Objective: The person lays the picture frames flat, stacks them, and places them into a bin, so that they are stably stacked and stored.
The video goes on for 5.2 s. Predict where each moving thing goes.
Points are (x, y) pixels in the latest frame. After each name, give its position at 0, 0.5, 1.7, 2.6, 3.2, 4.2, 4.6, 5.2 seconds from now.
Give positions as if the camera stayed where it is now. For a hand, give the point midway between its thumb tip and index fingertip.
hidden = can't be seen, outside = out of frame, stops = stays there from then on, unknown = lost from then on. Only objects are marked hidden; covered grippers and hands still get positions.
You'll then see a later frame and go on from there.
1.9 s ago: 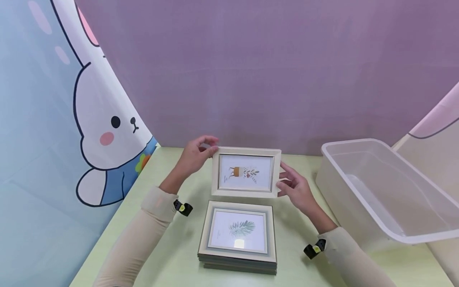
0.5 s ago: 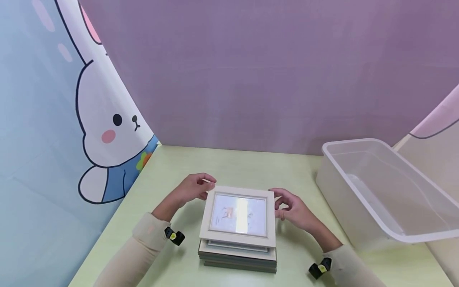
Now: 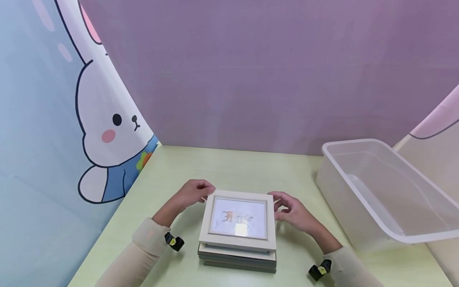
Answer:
translucent white plastic bin: (388, 195) (388, 195) (388, 195) (388, 195) (387, 195) (380, 190) (369, 185) (355, 178)
left hand: (212, 190) (215, 197) (215, 202) stops
right hand: (268, 206) (268, 207) (270, 210) (323, 173) (345, 177) (339, 175) (334, 174) (325, 173)

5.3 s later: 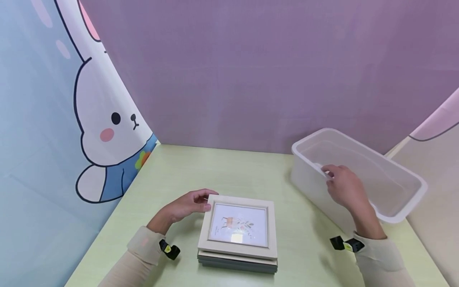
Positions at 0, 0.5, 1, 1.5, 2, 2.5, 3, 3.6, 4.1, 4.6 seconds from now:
translucent white plastic bin: (354, 180) (341, 174) (328, 170) (317, 165) (306, 163) (295, 160) (286, 160) (279, 159) (272, 158) (262, 157)
right hand: (324, 175) (317, 174) (309, 174) (303, 172) (296, 172) (287, 172) (277, 172) (270, 172) (263, 171) (253, 171)

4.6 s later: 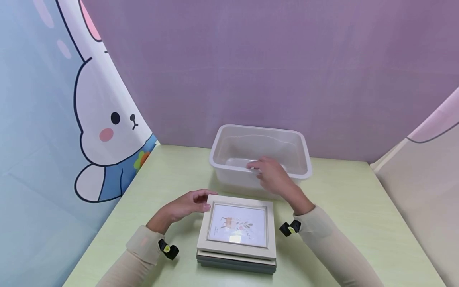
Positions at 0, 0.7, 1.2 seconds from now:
translucent white plastic bin: (260, 158) (246, 157) (245, 157)
right hand: (251, 172) (237, 174) (241, 171)

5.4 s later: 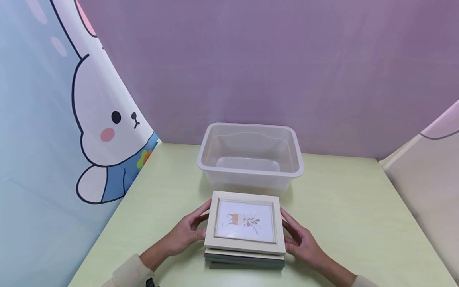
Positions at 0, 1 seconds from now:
cream picture frame with deer print: (245, 221) (244, 200)
stack of picture frames: (245, 241) (243, 226)
left hand: (209, 214) (201, 194)
right hand: (280, 226) (283, 204)

